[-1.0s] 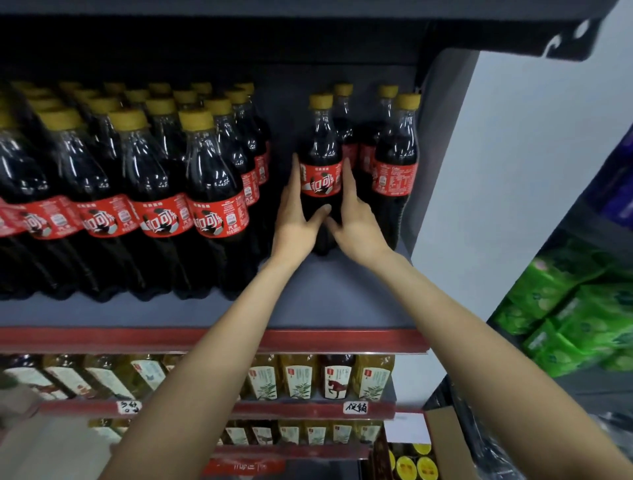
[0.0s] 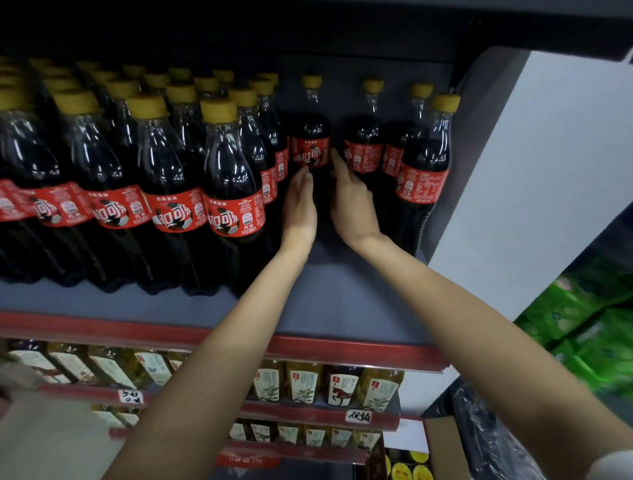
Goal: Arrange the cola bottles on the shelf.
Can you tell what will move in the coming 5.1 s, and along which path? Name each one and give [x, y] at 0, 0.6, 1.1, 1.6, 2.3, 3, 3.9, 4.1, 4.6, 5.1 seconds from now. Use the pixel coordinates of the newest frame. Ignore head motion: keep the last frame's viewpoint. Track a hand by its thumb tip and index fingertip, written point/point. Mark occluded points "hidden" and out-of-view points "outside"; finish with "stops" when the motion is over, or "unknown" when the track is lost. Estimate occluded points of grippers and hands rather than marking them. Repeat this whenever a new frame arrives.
cola bottle with yellow cap: [363, 157] [361, 162] [317, 174] [311, 172] [330, 181] [330, 181] [330, 181] [330, 181] [330, 181] hidden
cola bottle with yellow cap: [421, 184] [421, 184] [421, 184] [421, 184] [419, 188] [302, 200] [303, 214] stops
cola bottle with yellow cap: [396, 158] [396, 158] [396, 158] [396, 158] [396, 158] [396, 158] [402, 161] [401, 162] [356, 206] [329, 216]
left hand: [306, 177]/[305, 166] [330, 155]/[338, 157] [299, 203]/[301, 187] [299, 198]/[294, 183] [389, 184]/[393, 179] [303, 237]/[298, 212] [320, 258]/[300, 204] [319, 257]/[302, 204] [332, 260]/[302, 209] [321, 264]/[302, 217]
right hand: [338, 193]/[338, 146] [348, 214]/[378, 162] [315, 210]/[340, 152] [308, 209]/[334, 150] [386, 226]/[444, 167] [300, 222]/[328, 161] [369, 195]/[425, 143] [376, 200]/[427, 144] [348, 257]/[382, 172] [320, 266]/[355, 198]

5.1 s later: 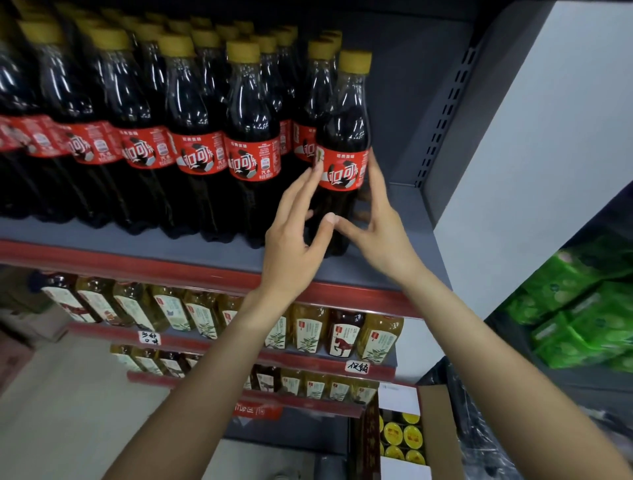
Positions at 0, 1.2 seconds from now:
cola bottle with yellow cap: [341, 166] [308, 162]
left hand: [331, 210]/[316, 165] [310, 216]/[285, 147]
right hand: [330, 216]/[367, 152] [327, 175]/[351, 142]

